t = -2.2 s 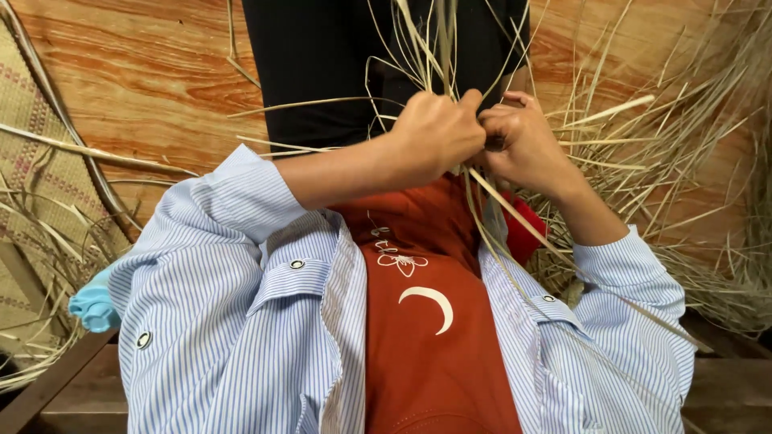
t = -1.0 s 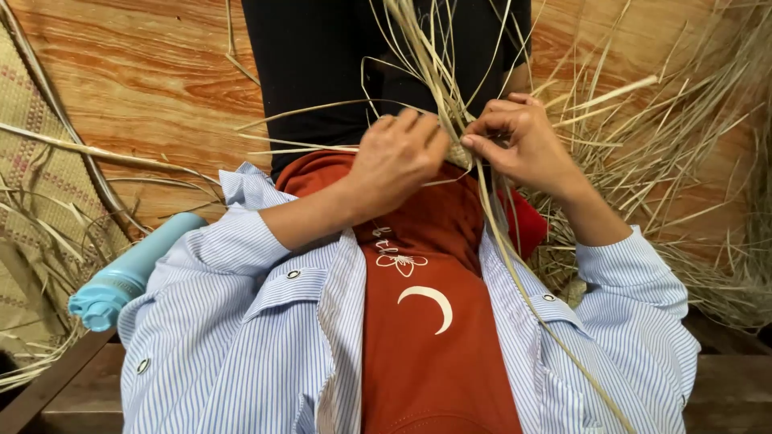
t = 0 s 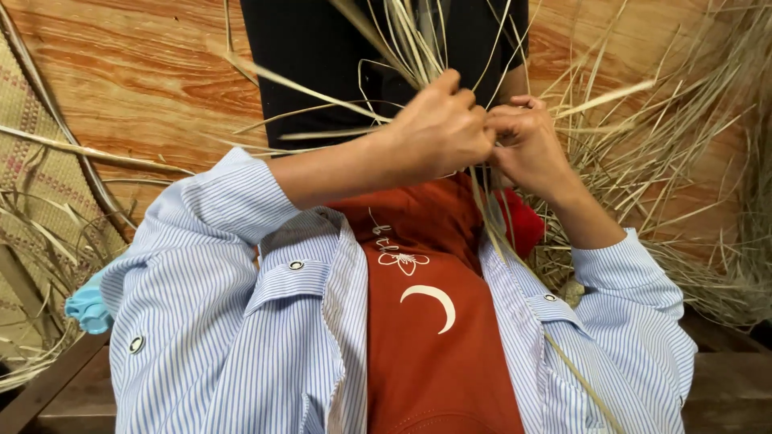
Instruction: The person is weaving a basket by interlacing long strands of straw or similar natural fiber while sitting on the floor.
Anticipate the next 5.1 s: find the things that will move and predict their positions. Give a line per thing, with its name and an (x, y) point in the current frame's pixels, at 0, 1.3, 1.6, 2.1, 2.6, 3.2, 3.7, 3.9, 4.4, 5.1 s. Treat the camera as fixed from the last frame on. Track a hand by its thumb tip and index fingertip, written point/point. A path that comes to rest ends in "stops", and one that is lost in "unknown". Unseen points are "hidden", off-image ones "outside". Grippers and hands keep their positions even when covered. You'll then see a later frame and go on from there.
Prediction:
small woven straw basket with long loose strands: (473, 159) (456, 155) (458, 155) (455, 144) (462, 150) (447, 156) (463, 156) (458, 156) (457, 158) (450, 157)
left hand: (472, 132)/(463, 137) (455, 139)/(456, 139) (448, 134)/(447, 131) (463, 158)/(464, 158) (465, 154)/(466, 156) (457, 129)/(452, 129) (453, 134)/(441, 141) (447, 145)/(439, 155) (454, 162)/(445, 175) (342, 42)/(322, 13)
right hand: (476, 148)/(469, 146) (475, 144)/(476, 116) (472, 144)/(472, 139) (472, 150)/(470, 145) (474, 144)/(471, 142) (459, 166)/(457, 161) (471, 155)/(467, 156) (465, 148)/(467, 151) (463, 156)/(462, 153) (459, 159)/(466, 161)

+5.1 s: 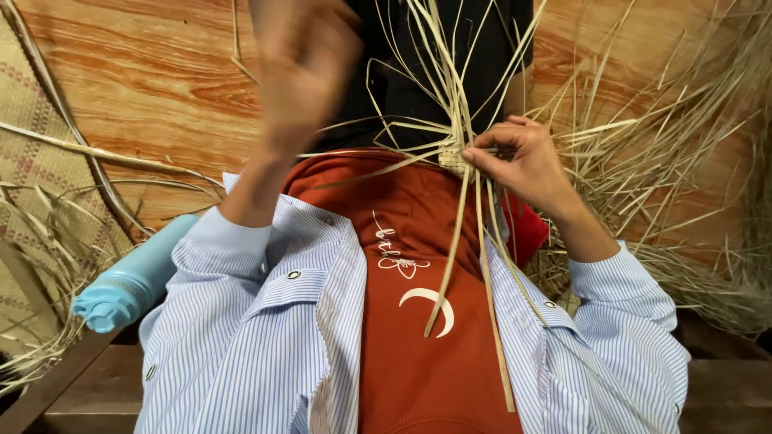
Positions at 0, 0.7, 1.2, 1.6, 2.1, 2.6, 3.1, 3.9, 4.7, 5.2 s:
left hand: (346, 42)/(325, 14) (495, 146)/(481, 148) (471, 133)/(465, 124) (463, 132)/(456, 132) (460, 133)/(454, 133) (480, 155)/(481, 158) (466, 254)/(494, 254) (463, 139)/(459, 143) (454, 145)/(454, 133) (460, 166)/(458, 167)
right hand: (465, 159)/(472, 160) (474, 151)/(486, 152) (479, 145)/(479, 147) (481, 147)/(479, 143) (482, 151)/(478, 146) (480, 157)/(479, 159) (475, 153)/(474, 152) (465, 158)/(464, 156) (468, 156)/(466, 152) (470, 151)/(469, 149)

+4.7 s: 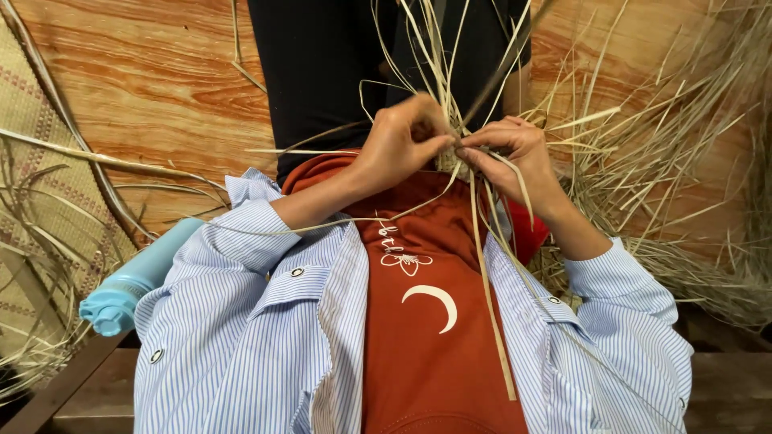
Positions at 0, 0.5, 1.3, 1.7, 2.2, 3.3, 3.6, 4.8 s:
small woven straw basket with long loose strands: (451, 158) (464, 160) (474, 158) (477, 165) (460, 160) (459, 164) (465, 165) (473, 164)
left hand: (449, 144)/(448, 132) (455, 165)/(452, 166) (466, 145)/(461, 153) (512, 141)/(536, 133) (459, 133)/(453, 134) (399, 118)/(400, 106) (477, 157)/(464, 162) (467, 180)/(467, 176)
right hand: (463, 155)/(461, 151) (465, 149)/(464, 147) (469, 156)/(474, 154) (474, 139)/(481, 131) (473, 151)/(469, 155) stops

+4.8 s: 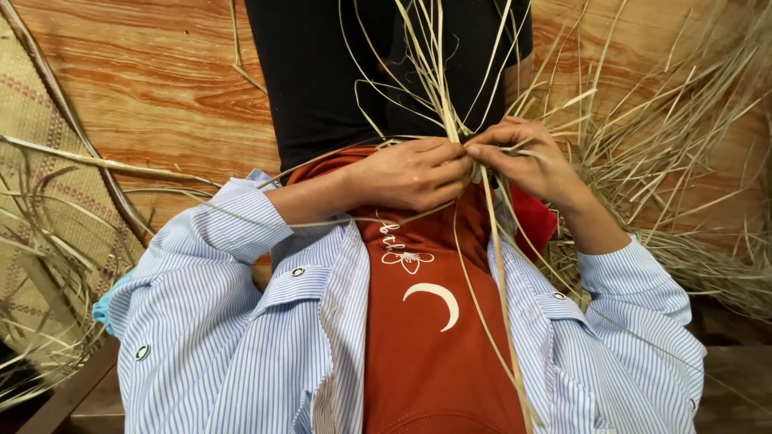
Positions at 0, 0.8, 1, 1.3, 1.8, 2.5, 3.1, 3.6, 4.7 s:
small woven straw basket with long loose strands: (470, 162) (449, 164) (451, 160) (461, 156) (457, 157) (468, 162) (480, 113) (472, 111) (466, 130)
left hand: (463, 178)/(464, 174) (459, 117)/(469, 108) (435, 141)/(432, 125) (444, 160)/(446, 163) (448, 192)/(460, 181) (459, 164)/(467, 155) (482, 103)/(485, 104) (469, 106)/(465, 105) (438, 130)/(435, 138)
right hand: (472, 152)/(468, 155) (456, 168)/(461, 170) (462, 161)/(464, 160) (470, 147)/(471, 149) (467, 160)/(472, 154) (476, 169)/(491, 146) (648, 140)/(685, 132) (491, 239)/(492, 215) (470, 132)/(474, 133)

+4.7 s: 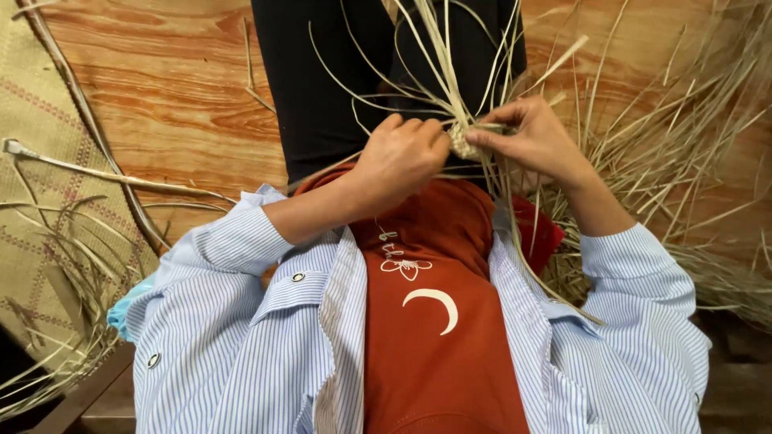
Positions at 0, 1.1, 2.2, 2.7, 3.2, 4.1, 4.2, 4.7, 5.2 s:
small woven straw basket with long loose strands: (466, 141) (460, 149) (481, 89) (470, 33) (482, 142) (461, 154) (471, 152) (457, 152) (470, 147)
left hand: (439, 142)/(435, 149) (461, 138)/(465, 134) (458, 54)/(459, 68) (433, 11)/(434, 17) (468, 147)/(470, 146) (445, 125)/(455, 115) (458, 127)/(460, 122) (471, 211)/(487, 205) (466, 162)/(476, 160)
right hand: (470, 143)/(474, 144) (465, 140)/(478, 123) (682, 12)/(661, 24) unknown

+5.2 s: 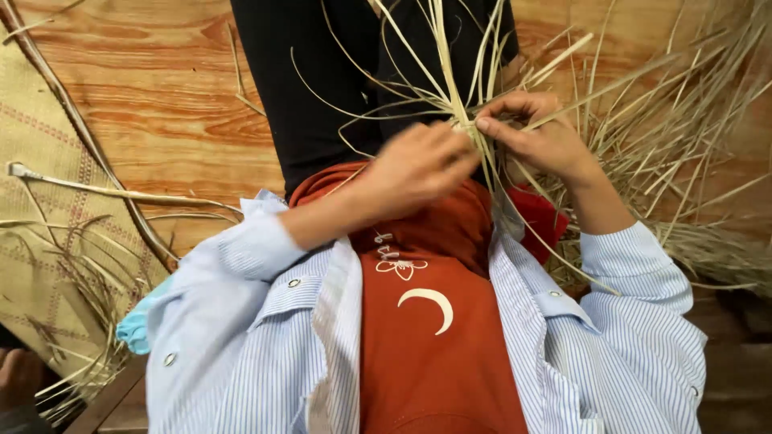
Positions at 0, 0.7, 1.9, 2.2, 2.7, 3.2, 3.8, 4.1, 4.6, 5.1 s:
small woven straw basket with long loose strands: (468, 133) (458, 143) (457, 147) (461, 146) (461, 147) (461, 149) (468, 153) (460, 156) (464, 146) (479, 144)
left hand: (462, 148)/(473, 145) (457, 122)/(458, 120) (446, 137)/(436, 129) (448, 143)/(441, 133) (441, 148)/(433, 150) (450, 140)/(444, 141) (478, 149)/(466, 148) (452, 151)/(466, 141) (451, 138)/(462, 129) (464, 153)/(467, 130)
right hand: (480, 129)/(482, 125) (470, 142)/(471, 132) (464, 146)/(472, 125) (469, 143)/(465, 132) (474, 146)/(470, 137) (466, 146)/(470, 139) (458, 145)/(458, 147) (459, 148)/(469, 144) (498, 133)/(506, 124) (680, 191)/(699, 130)

